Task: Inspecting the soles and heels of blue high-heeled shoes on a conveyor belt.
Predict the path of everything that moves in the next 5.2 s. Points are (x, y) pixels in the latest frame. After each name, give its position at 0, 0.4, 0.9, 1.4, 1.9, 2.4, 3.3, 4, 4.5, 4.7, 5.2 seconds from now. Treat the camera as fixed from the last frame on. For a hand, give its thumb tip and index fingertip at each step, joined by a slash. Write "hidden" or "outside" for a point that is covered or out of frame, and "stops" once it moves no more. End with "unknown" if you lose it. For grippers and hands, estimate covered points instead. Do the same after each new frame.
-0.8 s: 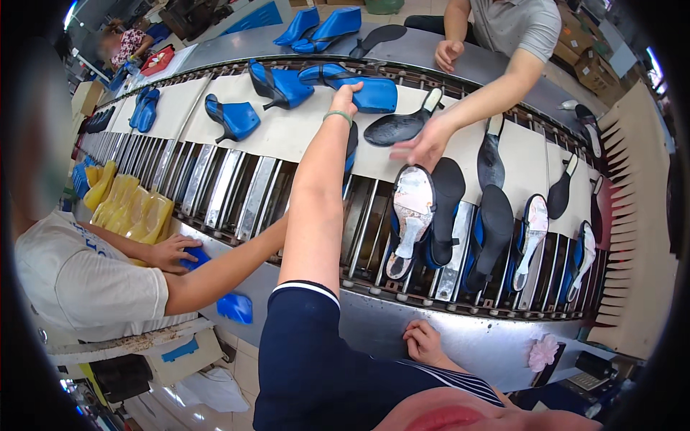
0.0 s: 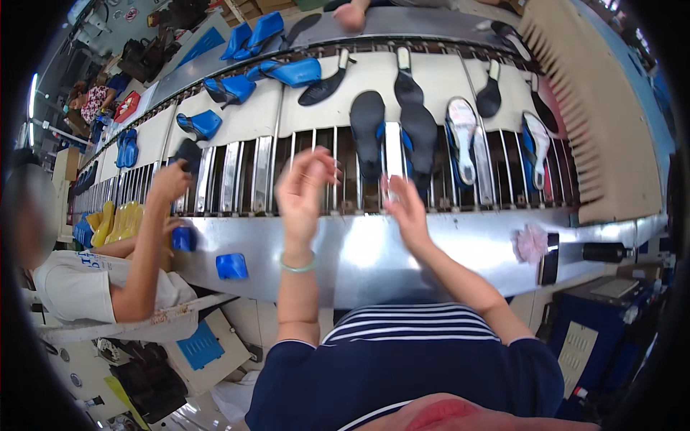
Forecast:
left hand: (315, 160)/(319, 144) (440, 248)/(436, 213) (443, 251)/(441, 222) (422, 230)/(421, 214) (412, 245)/(419, 248) (418, 254)/(428, 262) (404, 258)/(406, 258) (422, 260)/(425, 260) (427, 261)/(440, 265) (427, 259)/(441, 263) (415, 243)/(420, 241)
right hand: (385, 204)/(390, 176) (430, 217)/(434, 173) (431, 218)/(419, 189) (422, 215)/(427, 178) (419, 240)/(428, 206) (422, 250)/(418, 230) (409, 258)/(411, 234) (420, 260)/(427, 234) (423, 263)/(429, 234) (424, 261)/(430, 233) (453, 268)/(450, 231)

